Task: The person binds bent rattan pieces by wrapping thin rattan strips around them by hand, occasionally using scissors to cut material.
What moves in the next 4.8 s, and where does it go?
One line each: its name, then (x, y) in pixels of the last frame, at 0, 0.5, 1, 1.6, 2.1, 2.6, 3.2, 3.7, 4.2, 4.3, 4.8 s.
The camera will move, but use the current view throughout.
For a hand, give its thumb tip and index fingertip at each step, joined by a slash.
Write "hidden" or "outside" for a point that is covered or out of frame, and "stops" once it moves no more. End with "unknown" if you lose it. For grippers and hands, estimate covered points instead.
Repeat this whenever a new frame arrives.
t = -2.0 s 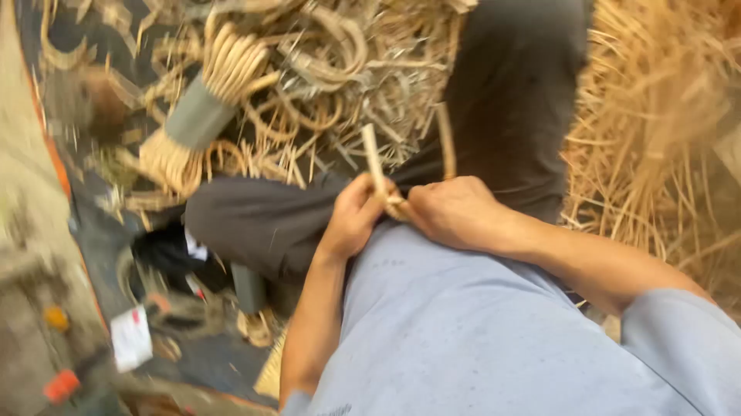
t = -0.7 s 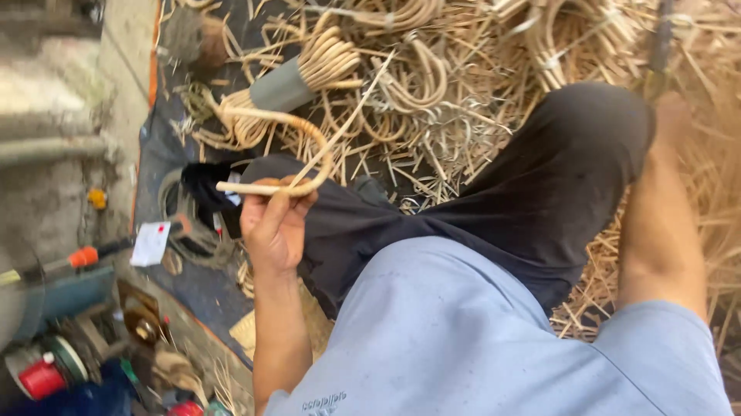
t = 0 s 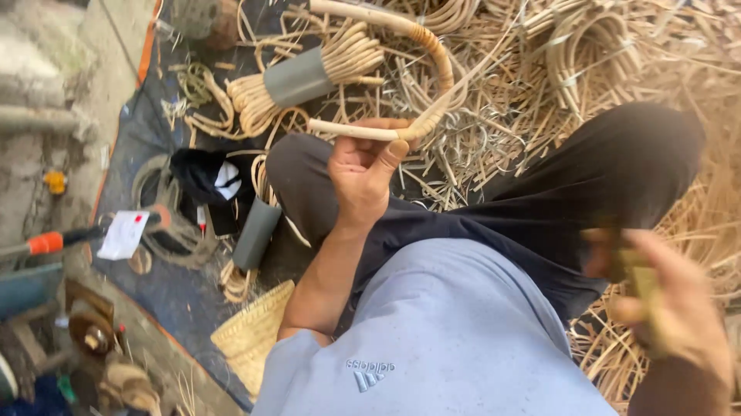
wrapped U-shaped rattan piece: (443, 79) (398, 104) (409, 109) (410, 181) (388, 180) (389, 171) (389, 171) (389, 171) hidden hidden hidden
scissors with yellow-green handles: (631, 266) (478, 218) (478, 219) (680, 200) (621, 165) (601, 162) stops
long thin rattan strip: hidden hidden hidden hidden hidden hidden hidden hidden outside outside (598, 189)
left hand: (402, 144)/(392, 123) (370, 180)/(361, 160) (377, 185)/(370, 164) (375, 159)/(380, 142) (372, 154)/(364, 135) (377, 153)/(368, 138) (380, 159)/(372, 142) (381, 154)/(373, 135) (410, 159)/(408, 148) (446, 176)/(452, 172) (439, 208)/(438, 233)
right hand: (574, 289)/(606, 252) (460, 275)/(485, 220) (460, 266)/(495, 238) (660, 204)/(677, 213) (674, 162)/(681, 163) outside outside outside outside (692, 278)/(701, 281) (533, 255)/(522, 243)

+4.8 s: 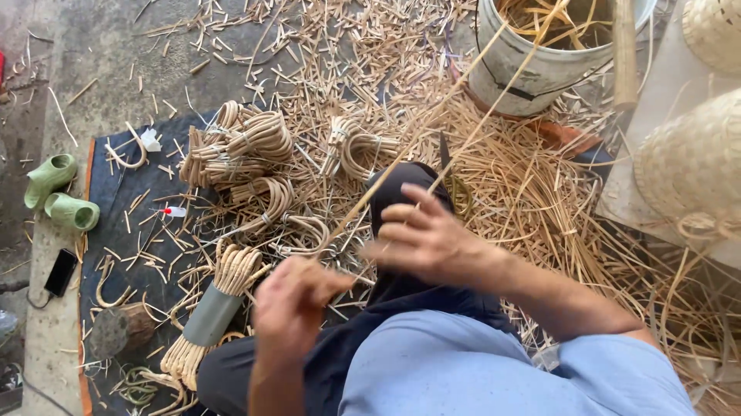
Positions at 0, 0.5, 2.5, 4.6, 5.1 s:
long thin rattan strip: (376, 191) (363, 211) (358, 216) (350, 224) (349, 225)
thick wooden stick: (624, 52) (624, 52) (614, 1) outside hidden
left hand: (299, 270)/(309, 286) (157, 373)/(170, 368) (263, 306)/(263, 307) stops
right hand: (391, 254)/(370, 251) (476, 79)/(474, 84) outside outside unknown

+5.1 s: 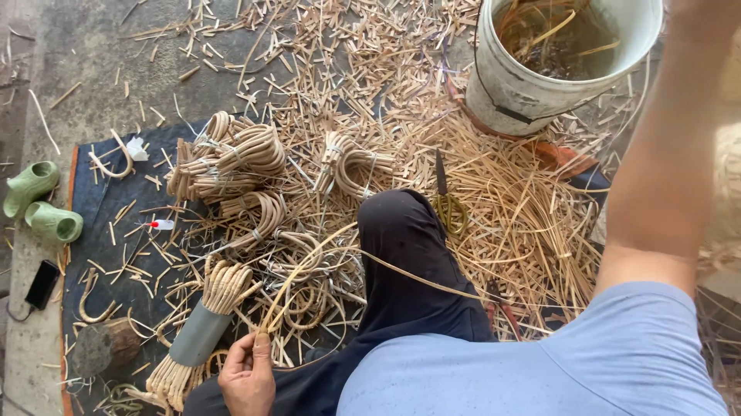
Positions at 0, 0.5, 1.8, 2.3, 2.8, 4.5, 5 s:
long thin rattan strip: (347, 247) (346, 245) (286, 271) (431, 232) hidden (317, 291) (337, 288)
left hand: (264, 336)/(262, 332) (279, 333)/(280, 330) (173, 316)/(175, 319) (229, 214)/(231, 223) (269, 167)/(277, 182) (248, 287)/(255, 272) (264, 295)/(269, 282)

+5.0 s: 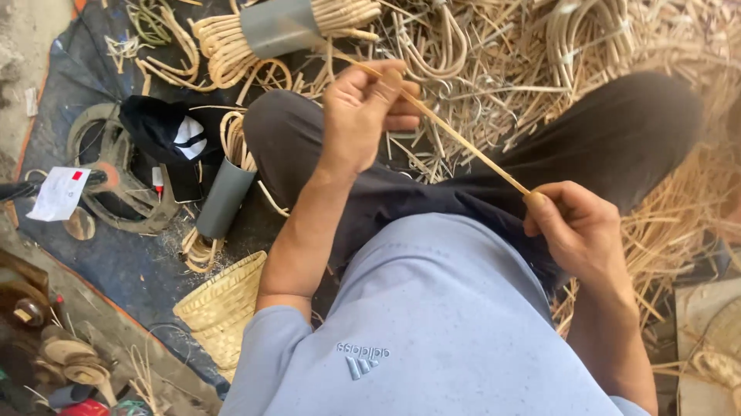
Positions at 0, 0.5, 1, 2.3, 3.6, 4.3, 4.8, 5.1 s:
long thin rattan strip: (469, 144) (489, 165) (458, 152) (606, 220) (584, 194) (462, 229) (493, 182) (482, 190)
bare U-shaped rattan piece: hidden hidden hidden hidden (421, 116) (412, 147) (470, 190) (469, 192)
left hand: (392, 74)/(402, 64) (391, 80)/(404, 77) (419, 107)/(429, 102) (302, 114)/(261, 85) (418, 114)/(426, 108) (421, 135)/(427, 127) (463, 187)/(469, 179) (466, 196)/(470, 168)
right hand: (536, 196)/(528, 200) (556, 222)/(566, 203) (480, 173)/(475, 183) (671, 162)/(650, 159) (569, 103)/(578, 96) (478, 226)/(475, 215) (514, 189)/(512, 181) (502, 200)/(494, 194)

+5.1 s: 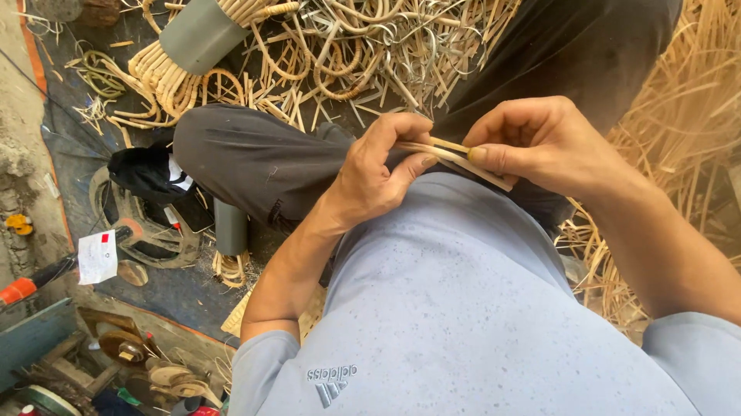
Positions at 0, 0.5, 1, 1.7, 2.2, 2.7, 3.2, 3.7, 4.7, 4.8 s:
long thin rattan strip: (452, 146) (449, 146) (441, 149) (460, 120) (452, 104) (433, 142) (443, 141) (446, 146) (515, 147) (517, 146)
bare U-shaped rattan piece: (434, 153) (435, 154) (425, 151) (419, 140) (424, 153) (410, 127) (420, 115) (423, 114) (446, 128) (447, 130)
left hand: (433, 158)/(427, 125) (428, 158)/(432, 138) (424, 155)/(421, 141) (408, 153)/(400, 137) (414, 164)/(408, 152) (398, 142)/(392, 128) (416, 116)/(411, 109) (421, 115)/(417, 109) (440, 135)/(437, 122) (440, 137)/(437, 124)
right hand: (476, 152)/(468, 145) (466, 146)/(458, 149) (456, 153)/(451, 140) (485, 113)/(491, 104) (467, 84)/(468, 79) (446, 156)/(447, 151) (457, 160)/(456, 170) (467, 130)/(452, 113) (441, 111)/(443, 128) (441, 111)/(444, 130)

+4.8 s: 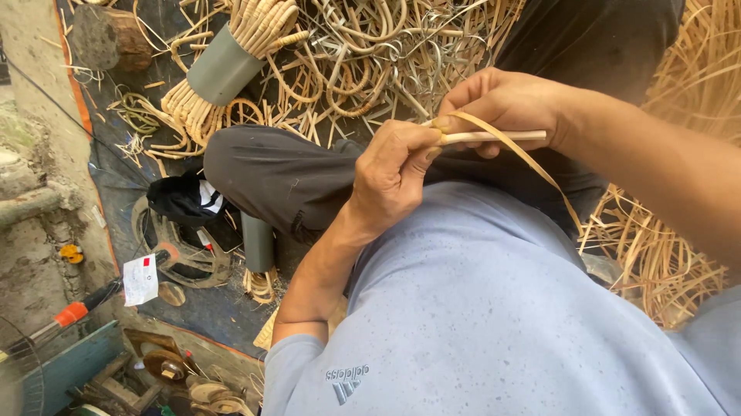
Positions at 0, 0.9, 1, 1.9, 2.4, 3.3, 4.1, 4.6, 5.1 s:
long thin rattan strip: (515, 148) (515, 148) (518, 139) (457, 148) (440, 160) (513, 133) (503, 98) (519, 82) (461, 172)
bare U-shaped rattan piece: (445, 139) (439, 143) (431, 137) (434, 129) (428, 133) (446, 149) (430, 138) (434, 133) (428, 130)
left hand: (439, 146)/(434, 134) (437, 146)/(433, 133) (427, 141)/(424, 130) (423, 128)/(429, 119) (421, 134)/(426, 125) (448, 165)/(444, 152) (423, 148)/(424, 136) (428, 143)/(434, 131) (420, 134)/(431, 121)
right hand: (439, 122)/(444, 139) (448, 120)/(446, 136) (485, 112)/(469, 129) (451, 172)/(463, 143) (453, 174)/(449, 160) (446, 127)/(447, 109) (551, 81)/(532, 68) (586, 90)/(584, 83) (495, 195)/(487, 180)

